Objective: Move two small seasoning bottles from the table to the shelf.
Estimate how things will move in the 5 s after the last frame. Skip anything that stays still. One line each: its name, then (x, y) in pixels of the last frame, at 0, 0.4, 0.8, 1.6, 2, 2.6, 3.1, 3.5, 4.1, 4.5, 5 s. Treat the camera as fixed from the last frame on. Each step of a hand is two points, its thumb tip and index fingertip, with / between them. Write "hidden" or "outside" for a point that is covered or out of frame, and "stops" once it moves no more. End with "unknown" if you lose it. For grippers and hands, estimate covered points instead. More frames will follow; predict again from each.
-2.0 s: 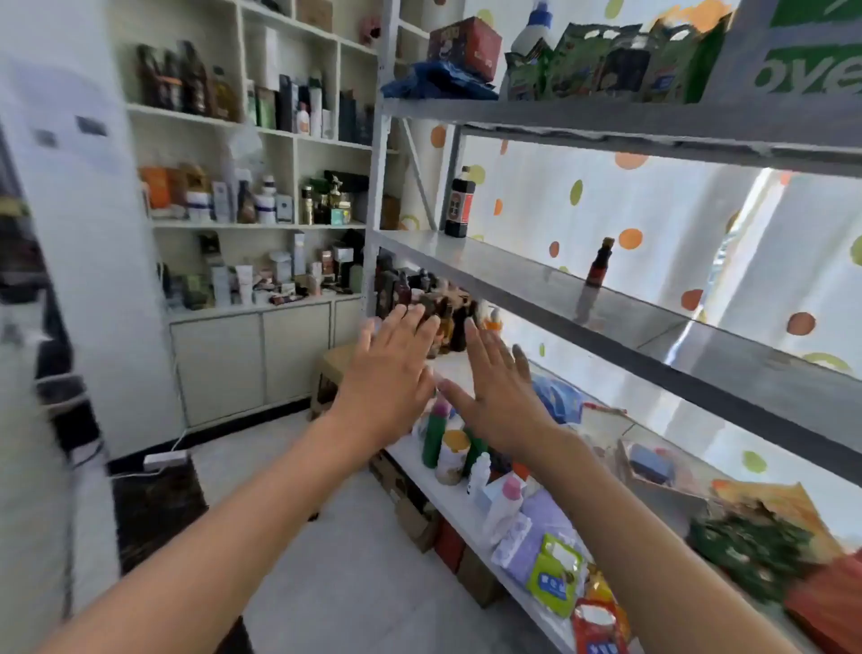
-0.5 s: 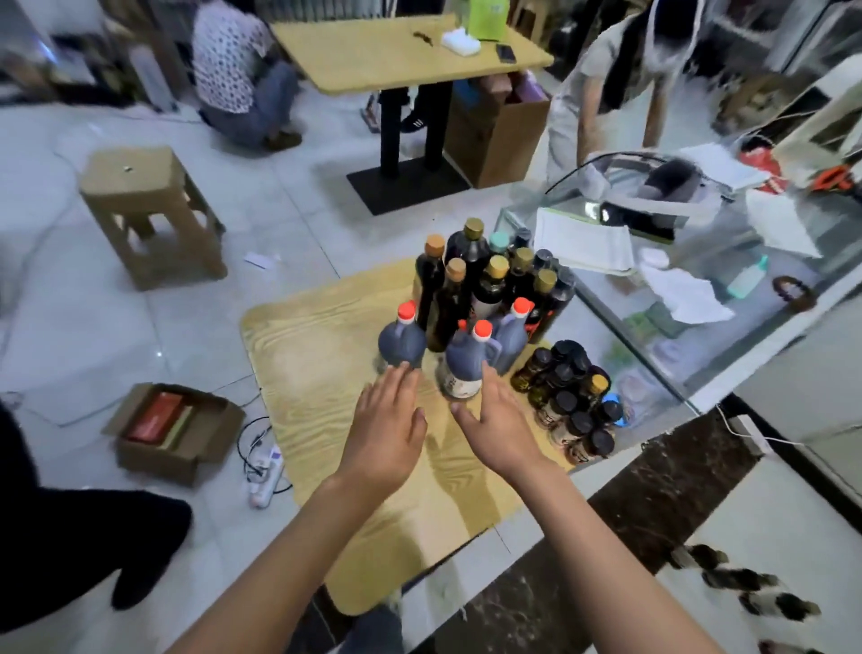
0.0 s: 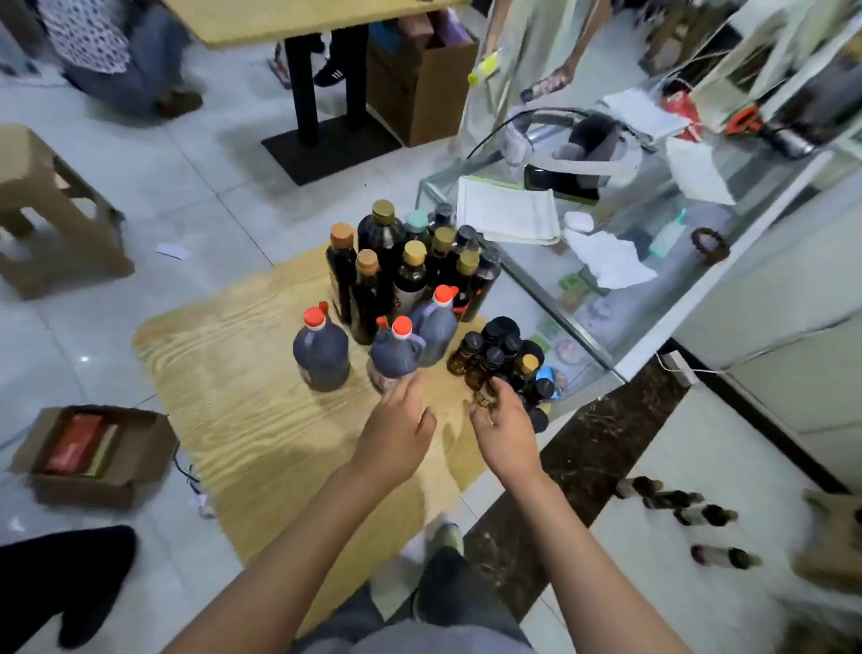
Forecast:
white pepper shaker with black cap: (510, 413) (510, 413) (518, 407) (535, 434) (727, 554) outside hidden hidden hidden hidden hidden
red chili powder shaker with black cap: (535, 421) (535, 421) (536, 422) (563, 446) (760, 584) hidden hidden hidden hidden hidden hidden
left hand: (428, 405)/(425, 369) (513, 422)/(514, 386) (506, 421)/(522, 395) (539, 439)/(546, 415) (749, 553)/(778, 533) unknown
right hand: (473, 405)/(492, 380) (534, 426)/(557, 416) (534, 428)/(546, 420) (572, 450)/(582, 432) (796, 589)/(813, 563) unknown

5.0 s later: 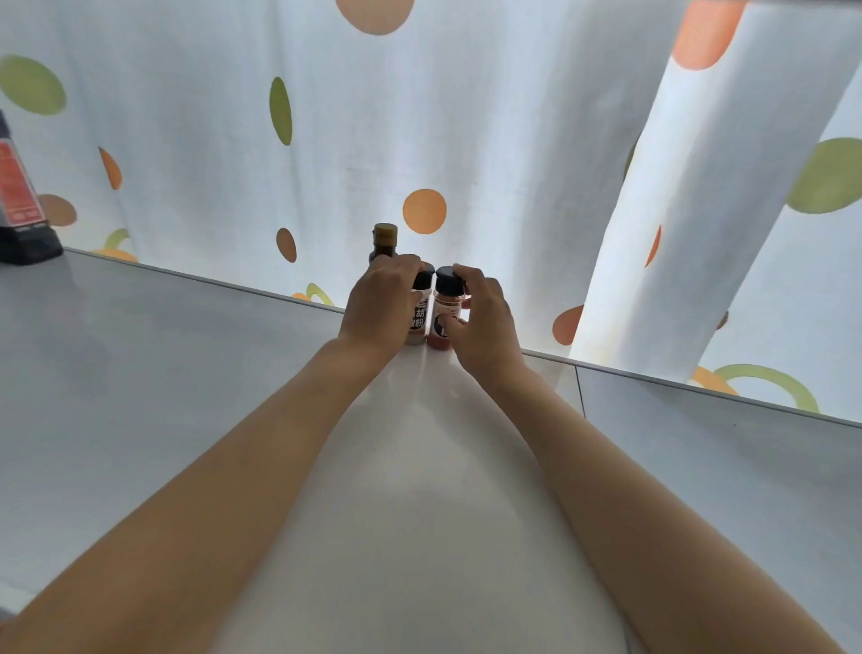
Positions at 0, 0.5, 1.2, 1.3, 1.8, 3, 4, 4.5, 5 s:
white pepper shaker with black cap: (419, 305) (419, 303) (415, 284) stops
left hand: (412, 290)/(423, 264) (406, 300)/(415, 260) (446, 352)/(480, 316) (446, 372)/(480, 325) outside unknown
right hand: (452, 321)/(449, 270) (431, 330)/(475, 274) (515, 400)/(548, 351) (513, 417)/(544, 362) outside unknown

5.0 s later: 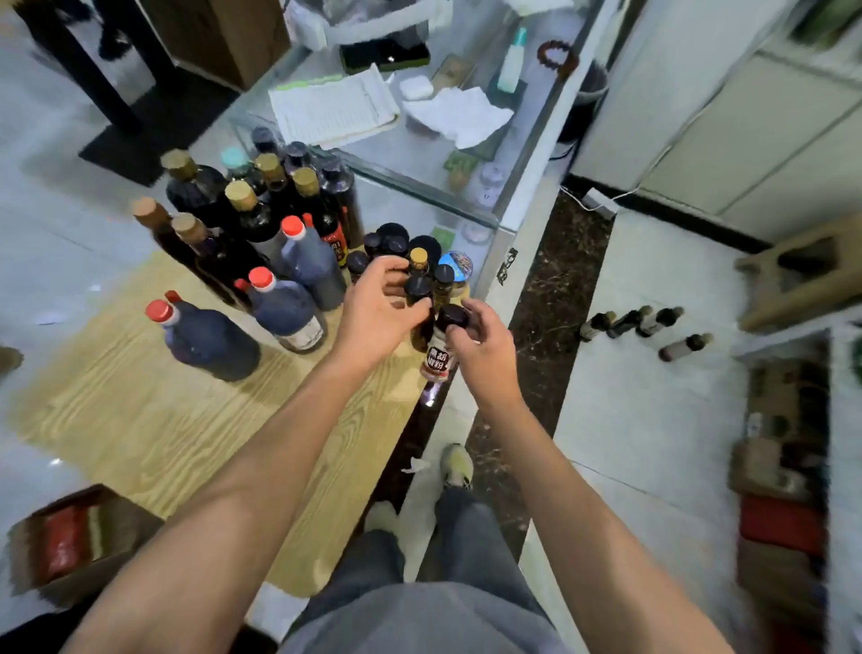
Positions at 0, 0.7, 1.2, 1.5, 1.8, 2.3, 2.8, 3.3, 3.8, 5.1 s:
amber oil bottle with black cap: (420, 310) outside hidden hidden hidden hidden hidden hidden hidden hidden
black pepper shaker with black cap: (443, 342) outside hidden hidden hidden hidden hidden hidden hidden hidden
left hand: (431, 302)/(410, 265) outside unknown
right hand: (453, 330)/(456, 305) outside unknown

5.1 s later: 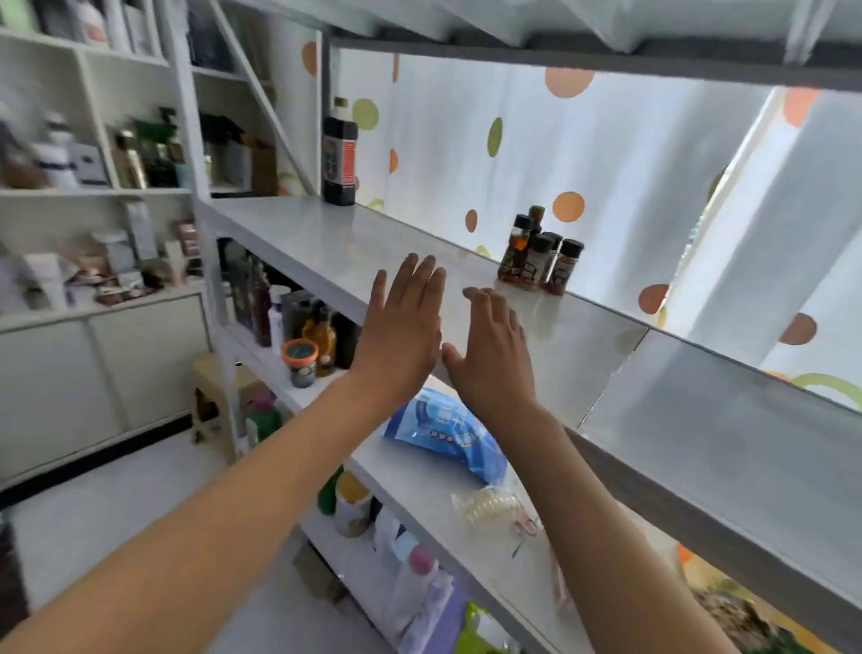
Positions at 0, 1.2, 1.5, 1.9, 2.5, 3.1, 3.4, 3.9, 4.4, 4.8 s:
amber oil bottle with black cap: hidden hidden hidden hidden hidden hidden hidden outside (350, 595) (453, 315)
amber oil bottle with black cap: hidden hidden hidden hidden hidden hidden hidden outside (412, 620) (492, 326)

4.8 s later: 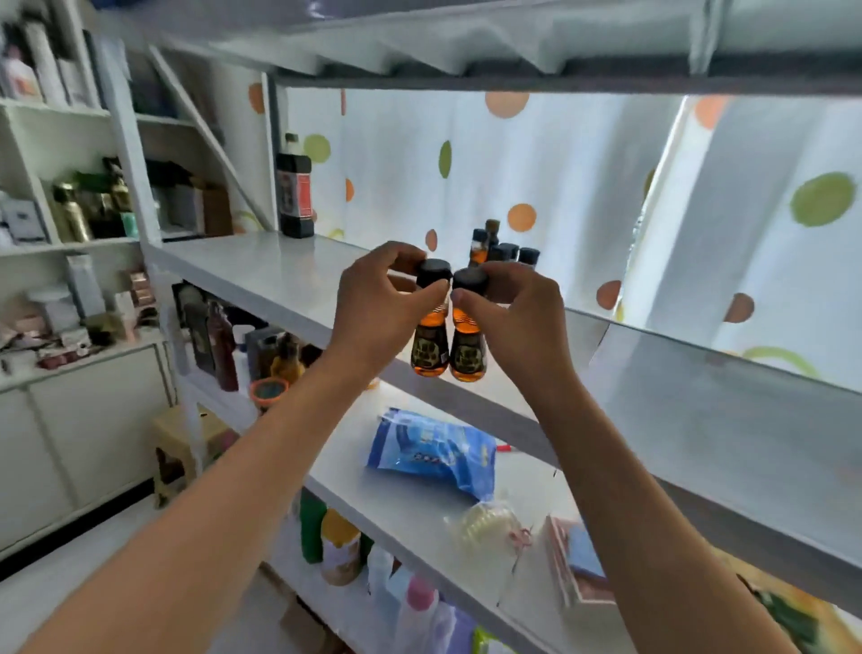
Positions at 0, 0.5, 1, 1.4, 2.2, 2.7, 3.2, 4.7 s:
amber oil bottle with black cap: (431, 320) (448, 255) (464, 263) (471, 263) (472, 254) stops
amber oil bottle with black cap: (469, 325) (499, 256) (514, 270) (519, 268) stops
left hand: (446, 279)/(431, 258) (454, 223)/(448, 211) (470, 237)/(462, 228) (475, 239)/(467, 227) (475, 246)/(466, 218) (441, 259)/(443, 226) (273, 403)/(264, 348) unknown
right hand: (457, 291)/(462, 281) (497, 227)/(501, 222) (512, 245)/(520, 253) (519, 242)/(528, 251) (519, 242)/(544, 227) (473, 282)/(486, 240) (298, 433)/(309, 367) unknown

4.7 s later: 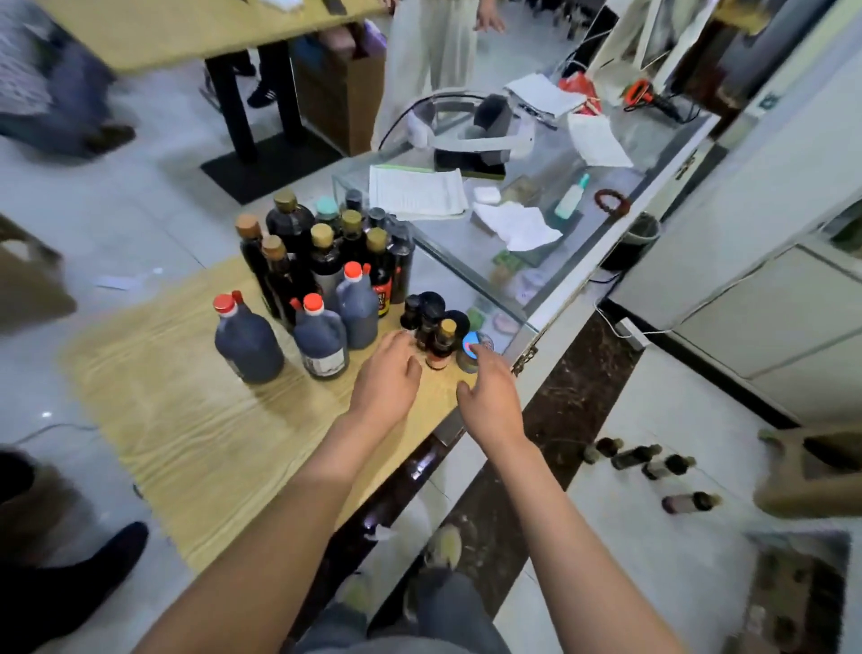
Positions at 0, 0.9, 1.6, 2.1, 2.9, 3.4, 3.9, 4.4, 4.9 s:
amber oil bottle with black cap: (428, 325) (438, 317) (506, 402) outside hidden hidden hidden hidden hidden
dark sauce bottle with gold cap and red label: (442, 344) (450, 336) (544, 438) outside hidden hidden hidden hidden hidden
left hand: (411, 358)/(413, 337) (430, 331)/(434, 314) (517, 400)/(509, 370) outside unknown
right hand: (462, 384)/(474, 344) (442, 341)/(442, 331) (553, 425)/(568, 414) outside unknown

